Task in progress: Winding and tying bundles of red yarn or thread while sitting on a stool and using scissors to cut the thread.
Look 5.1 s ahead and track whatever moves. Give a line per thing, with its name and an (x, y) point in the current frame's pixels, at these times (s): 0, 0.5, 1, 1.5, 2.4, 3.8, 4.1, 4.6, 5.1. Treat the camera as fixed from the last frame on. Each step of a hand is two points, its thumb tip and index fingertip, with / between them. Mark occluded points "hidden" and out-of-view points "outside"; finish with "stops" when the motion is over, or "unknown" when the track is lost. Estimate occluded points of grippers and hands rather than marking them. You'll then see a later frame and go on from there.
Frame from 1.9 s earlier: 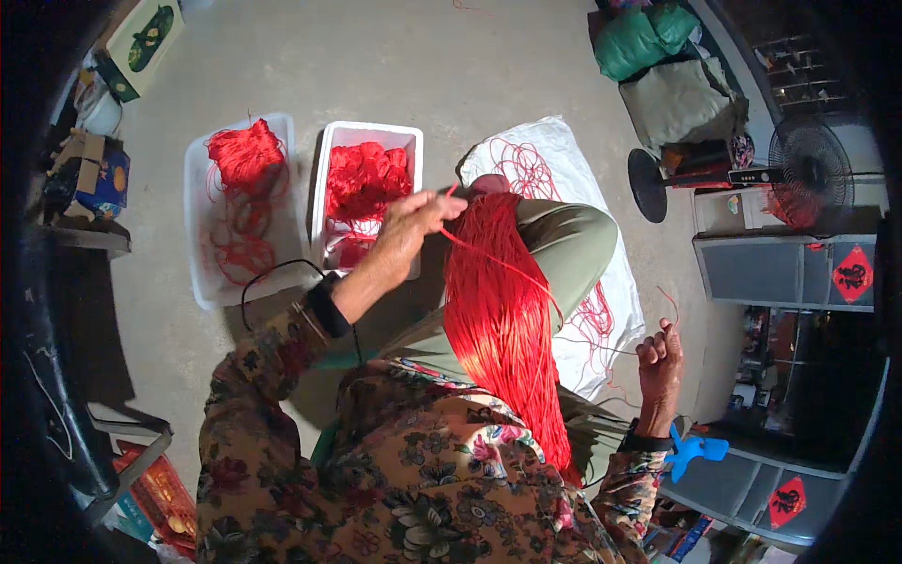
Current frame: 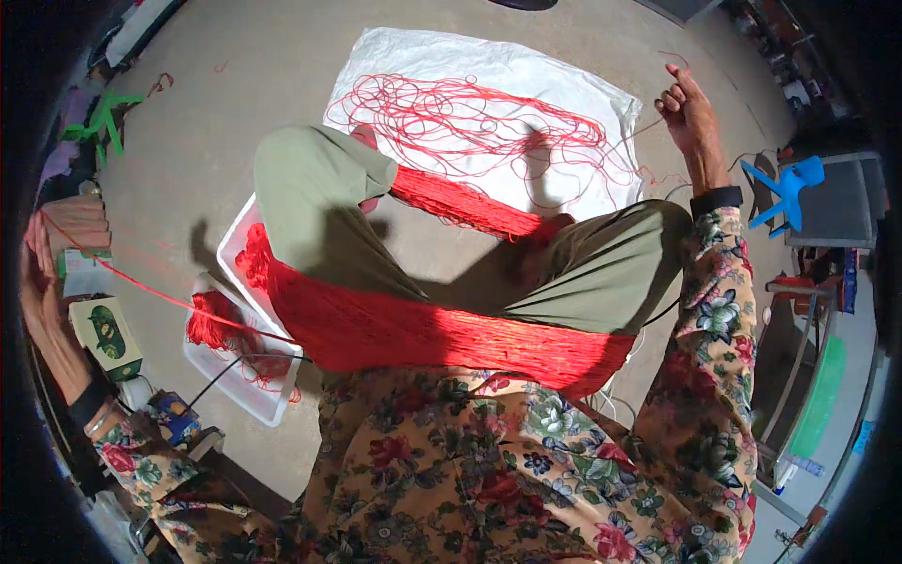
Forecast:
long red thread: (654, 124) (640, 107) (608, 102) outside (521, 64) (675, 169) (638, 199) (694, 249) (729, 242)
right hand: (681, 69)/(665, 66) (663, 55)/(647, 52) (628, 40)/(612, 40) (533, 9)/(500, 14) (537, 56)/(530, 46) (695, 183)/(639, 156) (664, 202)/(608, 196) (724, 251)/(671, 249) (782, 278)/(791, 241)

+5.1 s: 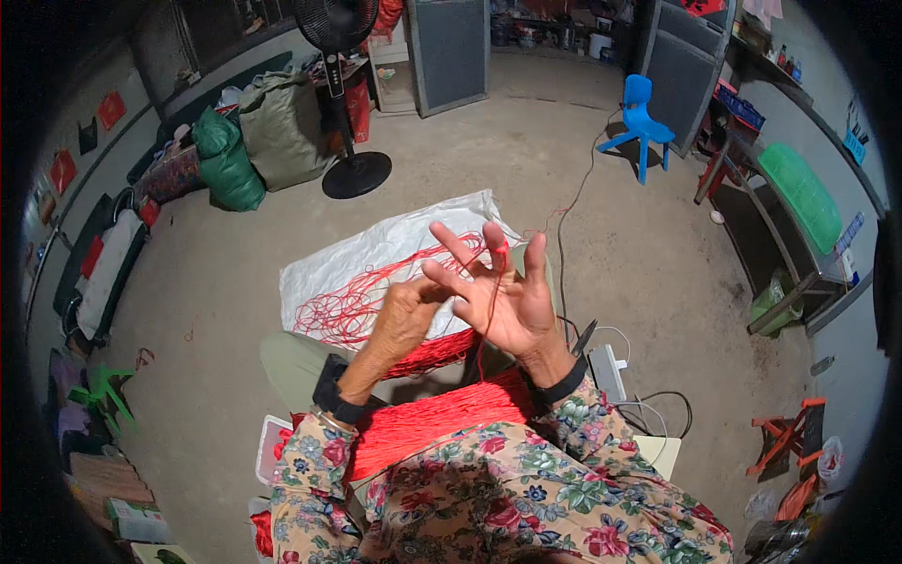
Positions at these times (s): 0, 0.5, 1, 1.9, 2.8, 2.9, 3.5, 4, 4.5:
long red thread: (499, 255) (495, 228) (477, 193) (442, 325) (510, 351) (535, 274) (522, 334) (476, 366) (519, 306)
left hand: (447, 290)/(449, 293) (475, 307)/(475, 300) (499, 334)/(501, 337) (402, 275)/(404, 271) (436, 300)/(446, 292) (480, 366)/(487, 360) (455, 357)/(464, 334) (387, 252)/(392, 248) (449, 328)/(460, 322)
right hand: (540, 234)/(492, 226) (539, 215)/(493, 188) (447, 209)/(449, 172) (424, 379)/(398, 346) (419, 401)/(391, 364) (430, 297)/(415, 233) (427, 369)/(394, 327) (408, 381)/(391, 362) (461, 263)/(441, 242)

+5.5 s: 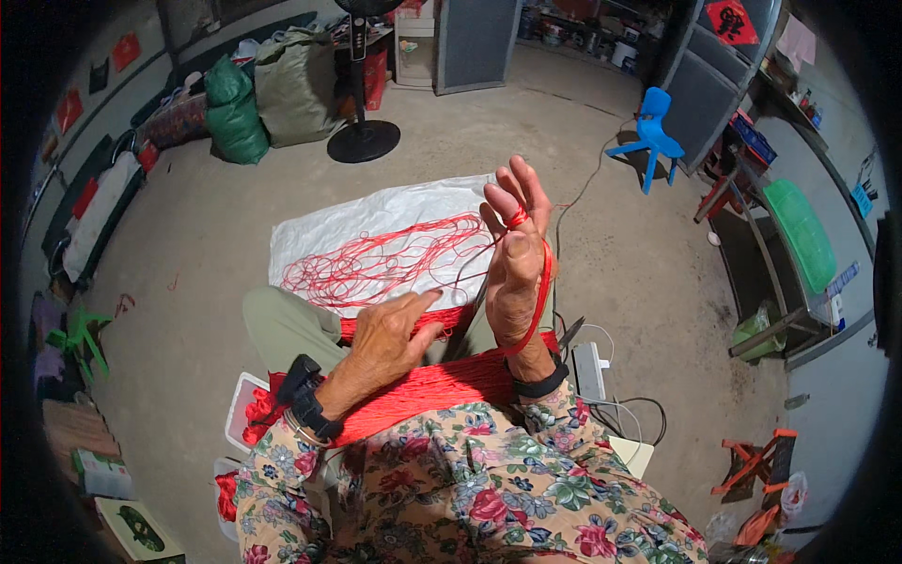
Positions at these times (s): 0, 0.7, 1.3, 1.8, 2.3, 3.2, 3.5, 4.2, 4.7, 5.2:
long red thread: (544, 279) (545, 320) (468, 304) (532, 303) (481, 333) (540, 237) (468, 335) (483, 338) (486, 249) (526, 254)
left hand: (431, 322)/(436, 291) (434, 300)/(445, 297) (402, 320)/(420, 304) (436, 305)/(447, 289) (408, 223)/(417, 202) (482, 374)/(481, 368) (387, 219)/(392, 210) (417, 226)/(419, 221) (491, 413)/(495, 400) (482, 374)/(501, 365)
right hand: (516, 230)/(480, 192) (566, 219)/(523, 166) (414, 291)/(407, 265) (500, 321)/(447, 252) (407, 375)/(390, 325) (473, 185)/(475, 152) (398, 333)/(388, 306) (404, 347)/(391, 320) (442, 216)/(449, 197) (454, 234)/(456, 207)

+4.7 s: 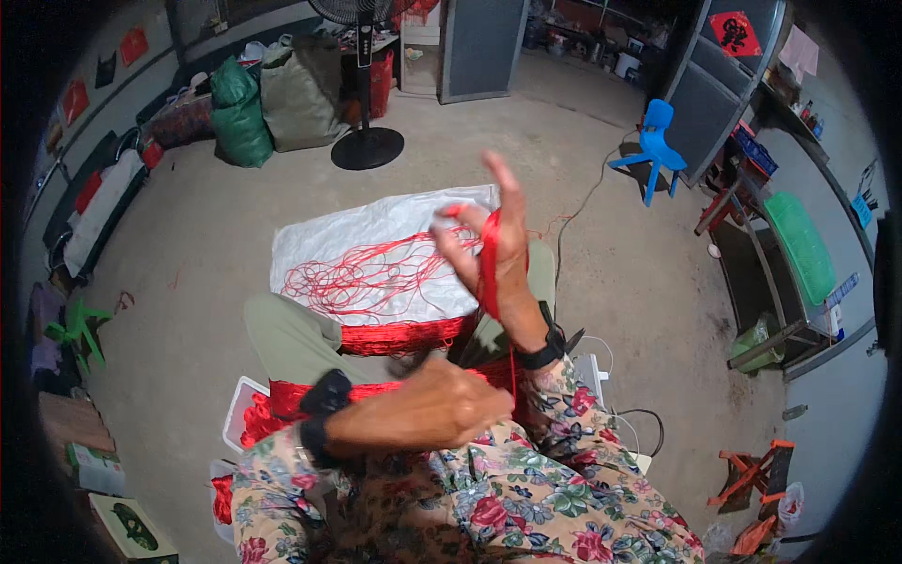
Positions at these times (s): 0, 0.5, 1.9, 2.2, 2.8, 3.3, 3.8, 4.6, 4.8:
long red thread: (489, 264) (528, 269) (471, 263) (476, 365) (470, 342) (475, 277) (515, 283) (467, 302) (490, 370)
left hand: (490, 424)/(494, 411) (482, 385)/(501, 377) (470, 405)/(478, 395) (402, 243)/(408, 235) (409, 291)/(413, 278) (470, 396)/(479, 389) (487, 388)/(495, 383) (447, 356)/(455, 353) (415, 237)/(413, 230)
right hand: (446, 230)/(454, 211) (458, 250)/(461, 223) (427, 238)/(432, 225) (392, 376)/(393, 354) (405, 336)/(410, 316) (430, 257)/(436, 244) (446, 247)/(448, 235) (426, 293)/(434, 275) (402, 373)/(410, 347)

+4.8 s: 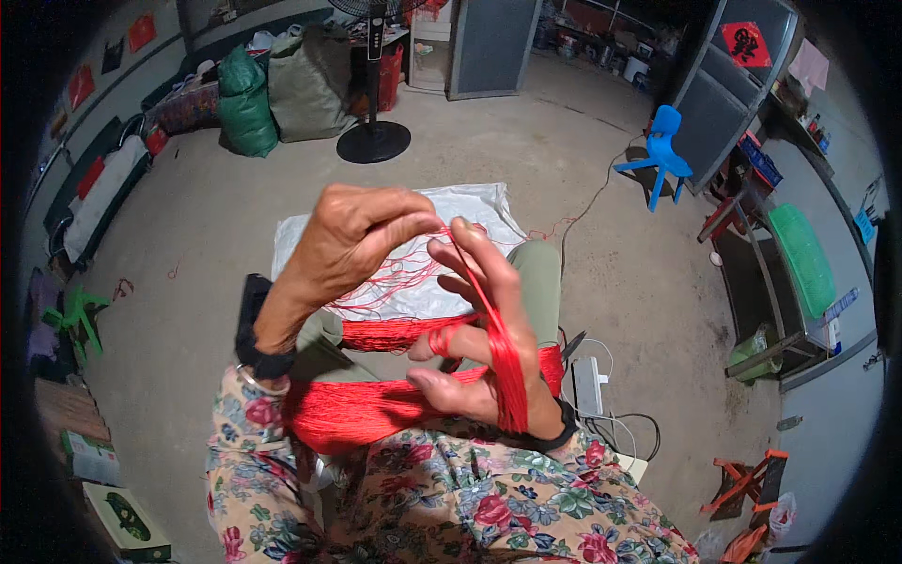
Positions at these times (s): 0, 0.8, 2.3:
long red thread: (507, 374) (540, 358) (549, 304)
left hand: (433, 235)/(430, 227) (432, 293)/(443, 272) (475, 353)/(483, 345)
right hand: (417, 376)/(425, 349) (430, 409)/(417, 376) (444, 311)/(437, 267)

